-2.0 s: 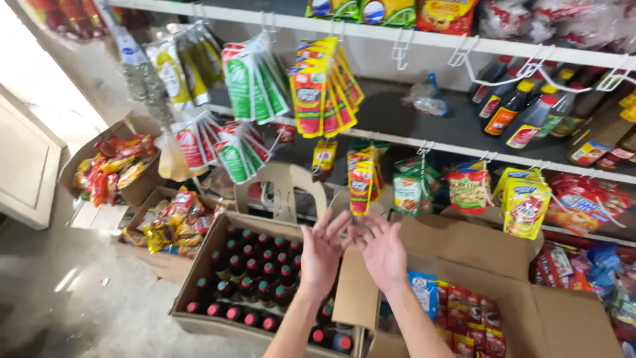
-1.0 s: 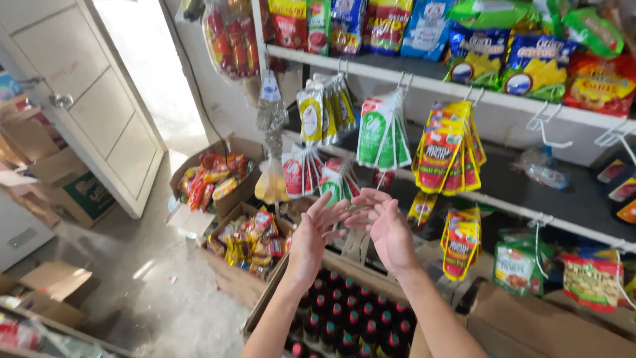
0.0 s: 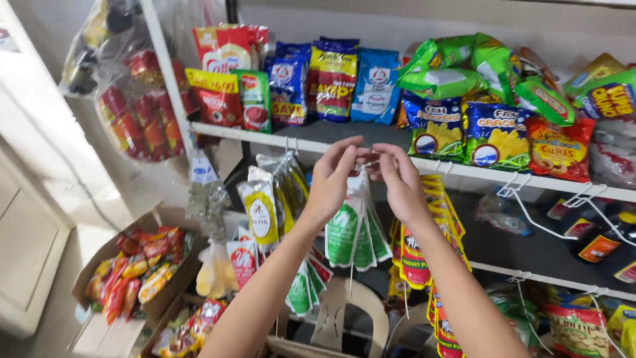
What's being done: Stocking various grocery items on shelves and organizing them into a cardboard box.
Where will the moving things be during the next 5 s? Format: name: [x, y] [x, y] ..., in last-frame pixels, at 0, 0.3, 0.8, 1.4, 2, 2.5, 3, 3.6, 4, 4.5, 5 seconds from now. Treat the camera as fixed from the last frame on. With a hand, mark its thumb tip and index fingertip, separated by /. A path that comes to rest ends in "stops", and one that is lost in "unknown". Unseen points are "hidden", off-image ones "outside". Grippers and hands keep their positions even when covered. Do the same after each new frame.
blue Bear Brand milk pouch: [377, 87] [377, 87] [377, 87] [384, 99] [387, 101] [386, 104] [379, 97] [361, 98] [345, 110] [332, 114] [342, 124]
green snack bag: [437, 54] [437, 54] [437, 54] [437, 54] [437, 54] [437, 54] [437, 54] [437, 54] [437, 54] [368, 117] [377, 119]
left hand: [352, 150]/[361, 138] [356, 119]/[355, 112] [363, 108]/[346, 92] [368, 121]/[344, 101] [365, 119]/[355, 106] [369, 122]/[363, 112] [351, 98]/[353, 106] [339, 90]/[331, 86] [320, 107]/[313, 112] [305, 115]/[302, 121] [316, 119]/[310, 126]
right hand: [383, 155]/[373, 149] [366, 120]/[368, 114] [372, 112]/[384, 109] [374, 122]/[396, 122] [384, 128]/[404, 122] [360, 114]/[374, 108] [373, 109]/[383, 99] [358, 103]/[377, 90] [376, 103]/[378, 104] [373, 119]/[365, 102] [382, 117]/[372, 106]

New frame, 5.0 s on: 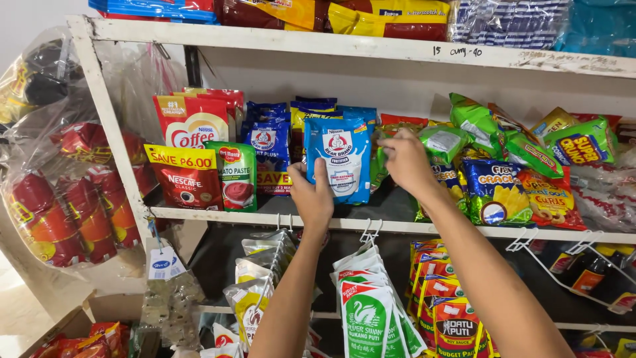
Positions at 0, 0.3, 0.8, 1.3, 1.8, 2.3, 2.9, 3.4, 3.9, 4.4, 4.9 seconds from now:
blue Bear Brand milk pouch: [338, 159] [333, 159] [337, 164] [336, 164] [359, 166] [443, 204] outside outside outside outside outside
green snack bag: [384, 154] [397, 125] [429, 126] [456, 110] [456, 110] [456, 110] [456, 110] hidden hidden hidden hidden
left hand: [320, 160]/[308, 168] [314, 160]/[307, 171] [319, 165]/[307, 172] [317, 166]/[306, 173] [323, 163]/[323, 165] [390, 150]/[390, 174] [632, 333]/[602, 351] outside outside outside outside
right hand: [391, 152]/[377, 140] [421, 117]/[420, 109] [448, 147]/[453, 135] [378, 166]/[379, 148] [388, 152]/[389, 156] [499, 178]/[490, 188] outside outside outside outside outside

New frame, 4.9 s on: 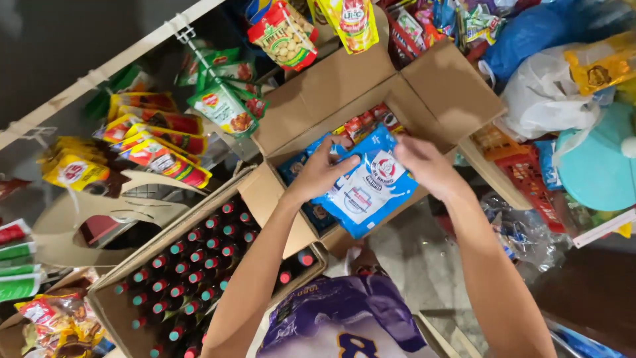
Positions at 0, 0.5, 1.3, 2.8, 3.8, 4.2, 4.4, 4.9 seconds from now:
blue Bear Brand milk pouch: [368, 181] [371, 145] [364, 169] [356, 161] [368, 166] stops
left hand: [356, 161]/[349, 145] [336, 158]/[341, 158] [348, 174]/[341, 178] [358, 185]/[340, 162] [346, 184]/[342, 164] [340, 175]/[333, 167] [303, 186]/[305, 173] [189, 308]/[196, 268]
right hand: [396, 148]/[387, 148] [387, 140]/[380, 142] [377, 174]/[377, 176] [366, 179]/[341, 159] [355, 169]/[349, 152] [370, 132]/[349, 137] [350, 140]/[316, 150] [284, 196]/[221, 227]

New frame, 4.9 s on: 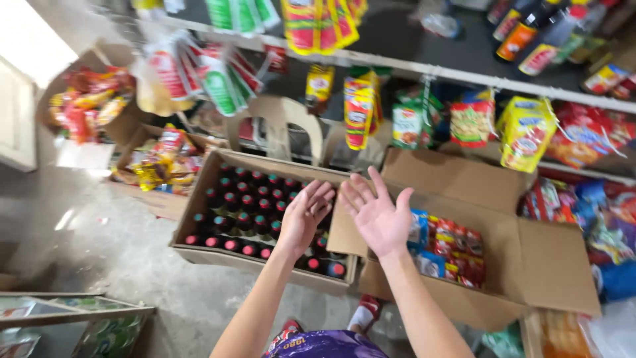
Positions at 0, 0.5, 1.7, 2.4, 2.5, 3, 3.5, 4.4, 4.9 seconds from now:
left hand: [302, 191]/[319, 181] [229, 152]/[251, 132] outside outside outside outside outside outside outside
right hand: [413, 187]/[370, 169] [379, 129]/[321, 115] outside outside outside outside outside outside outside

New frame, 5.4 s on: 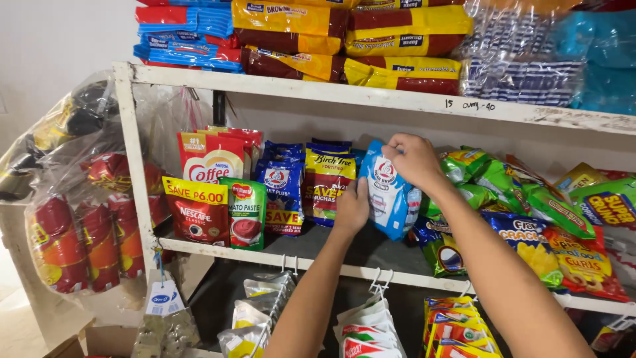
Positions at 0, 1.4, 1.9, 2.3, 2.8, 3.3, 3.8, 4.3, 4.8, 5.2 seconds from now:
blue Bear Brand milk pouch: [391, 189] [426, 352] outside outside outside outside outside outside outside outside
left hand: [364, 178]/[357, 178] [354, 323]/[358, 312] outside outside outside outside outside outside outside outside
right hand: [384, 149]/[389, 151] outside/[469, 330] outside outside outside outside outside outside outside outside

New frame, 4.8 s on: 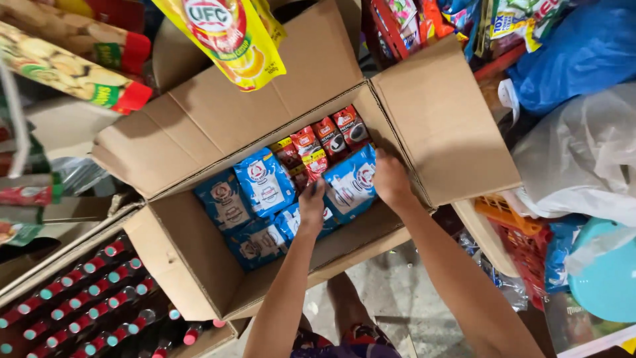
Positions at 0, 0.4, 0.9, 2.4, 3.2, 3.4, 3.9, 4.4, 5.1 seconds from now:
blue Bear Brand milk pouch: [351, 183] [351, 189] [351, 190] [381, 212] [381, 212] [381, 212] hidden hidden hidden
left hand: [318, 178]/[322, 177] [327, 187]/[322, 187] [350, 219]/[331, 176] [203, 274]/[227, 239] outside outside unknown
right hand: [379, 162]/[379, 157] [378, 162]/[378, 163] [359, 204]/[349, 159] [281, 274]/[235, 258] unknown

